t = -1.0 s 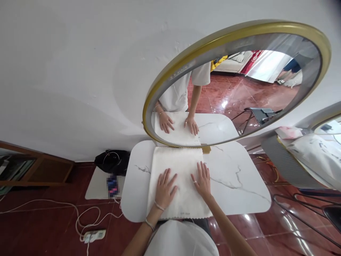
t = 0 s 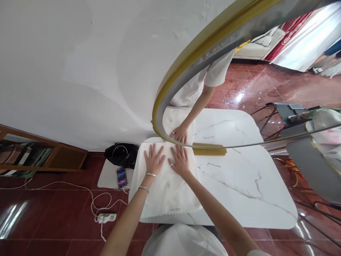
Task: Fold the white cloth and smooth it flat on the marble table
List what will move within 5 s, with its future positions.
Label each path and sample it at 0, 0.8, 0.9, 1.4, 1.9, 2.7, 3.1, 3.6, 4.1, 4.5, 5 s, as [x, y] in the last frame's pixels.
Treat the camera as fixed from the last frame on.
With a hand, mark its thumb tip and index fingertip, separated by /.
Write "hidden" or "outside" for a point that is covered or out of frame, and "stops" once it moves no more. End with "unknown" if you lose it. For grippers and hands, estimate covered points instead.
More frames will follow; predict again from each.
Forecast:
white cloth with scalloped edges: [168, 178] [164, 172] [163, 166] [158, 174] [162, 171] [158, 187] [189, 183] [172, 183] [184, 186] [208, 183] [221, 183]
left hand: [164, 156]/[163, 147] [158, 157]/[154, 148] [157, 153]/[154, 144] [150, 170]/[146, 160] [153, 181]/[150, 168] [148, 202]/[144, 189] [188, 192]/[190, 180] [170, 191]/[171, 180] [183, 196]/[183, 184] [183, 170]/[177, 164] [215, 169]/[212, 163]
right hand: [170, 158]/[172, 147] [169, 153]/[170, 143] [168, 149]/[170, 142] [163, 161]/[161, 154] [166, 173]/[167, 159] [160, 208]/[157, 191] [196, 205]/[194, 189] [181, 206]/[178, 187] [198, 215]/[191, 191] [218, 212]/[213, 194] [213, 207]/[210, 194]

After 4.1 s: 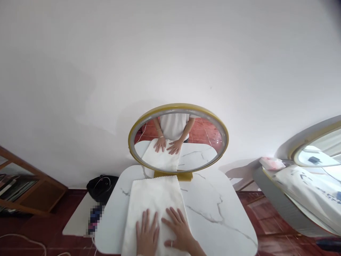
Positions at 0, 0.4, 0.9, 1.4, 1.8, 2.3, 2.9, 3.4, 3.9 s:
white cloth with scalloped edges: [157, 215] [181, 212] [188, 208] [175, 172] [179, 135] [172, 137] [182, 134] [174, 135] [171, 136]
left hand: [155, 229]/[157, 214] [158, 197]/[154, 192] [177, 189]/[178, 185] [169, 136]/[166, 142] [163, 100]/[162, 104] [156, 117]/[155, 107] [173, 106]/[173, 103] [138, 118]/[142, 126] [152, 124]/[149, 112]
right hand: [166, 249]/[162, 220] [189, 250]/[185, 226] [184, 242]/[183, 228] [196, 176]/[181, 164] [182, 136]/[185, 124] [164, 138]/[168, 126] [180, 125]/[186, 112] [150, 121]/[150, 111] [152, 124]/[152, 111]

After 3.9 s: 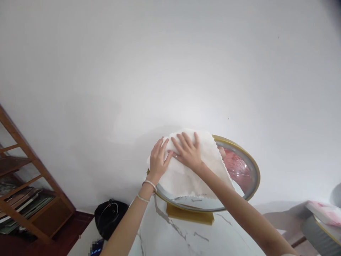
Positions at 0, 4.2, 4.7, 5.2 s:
white cloth with scalloped edges: [190, 165] [204, 163] [200, 214] [199, 153]
left hand: [171, 151]/[170, 139] [190, 164]/[190, 162] [185, 219]/[186, 209] [188, 154]/[190, 151]
right hand: [172, 151]/[172, 138] [203, 164]/[206, 152] unknown

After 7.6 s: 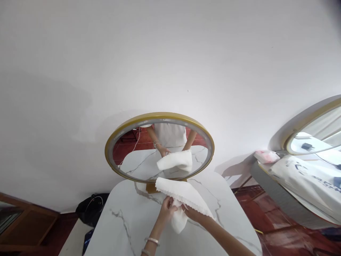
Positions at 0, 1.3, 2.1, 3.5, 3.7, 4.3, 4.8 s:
white cloth with scalloped edges: [181, 200] [218, 237] [246, 247] outside [285, 240] [244, 192] [270, 251]
left hand: [178, 205]/[174, 205] [191, 219]/[187, 207] [215, 231]/[210, 230] outside [232, 245]/[223, 244] [205, 188]/[202, 188] [204, 245]/[206, 247]
right hand: [182, 206]/[177, 202] [247, 225]/[251, 224] [271, 224]/[267, 226] outside [324, 208]/[326, 210] [287, 177]/[279, 171] [321, 219]/[306, 213]

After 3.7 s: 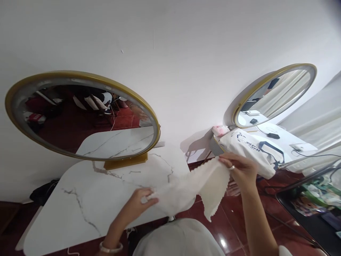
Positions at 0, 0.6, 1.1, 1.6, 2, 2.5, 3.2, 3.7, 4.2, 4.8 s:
white cloth with scalloped edges: [193, 186] [169, 156] [171, 194] [168, 183] [168, 185] [164, 174] [164, 173] [166, 171] [167, 163] [169, 186]
left hand: [159, 198]/[156, 199] [127, 155]/[129, 156] [115, 200]/[120, 201] [145, 165]/[149, 160] [155, 169]/[154, 161] [156, 151]/[151, 152] [158, 155]/[160, 149] [159, 183]/[157, 171] [161, 170]/[159, 160] [161, 201]/[159, 187]
right hand: [219, 159]/[219, 160] [207, 140]/[206, 137] [217, 167]/[211, 165] [183, 152]/[181, 152] [169, 167]/[169, 159] [163, 152]/[165, 147] [165, 158]/[166, 150] [173, 171]/[175, 160] [173, 161]/[176, 152] [179, 194]/[182, 179]

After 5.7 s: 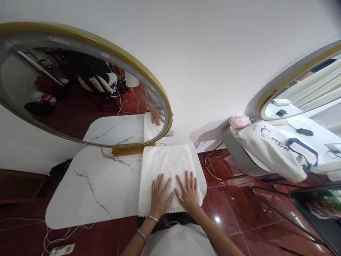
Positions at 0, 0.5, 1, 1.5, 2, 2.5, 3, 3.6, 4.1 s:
white cloth with scalloped edges: [168, 178] [168, 179] [165, 179] [137, 181] [145, 180] [115, 183] [135, 182] [96, 186] [107, 187]
left hand: [171, 191]/[170, 179] [145, 154]/[148, 153] [172, 160]/[171, 151] [141, 159]/[137, 150] [163, 160]/[162, 149] [136, 163]/[135, 153] [162, 165]/[163, 155] [125, 168]/[129, 158] [126, 168]/[129, 159]
right hand: [177, 189]/[177, 176] [177, 189]/[177, 175] [172, 193]/[173, 177] [139, 204]/[142, 182] [148, 200]/[151, 181] [112, 208]/[119, 186] [137, 203]/[140, 185] [96, 212]/[101, 189] [112, 204]/[112, 187]

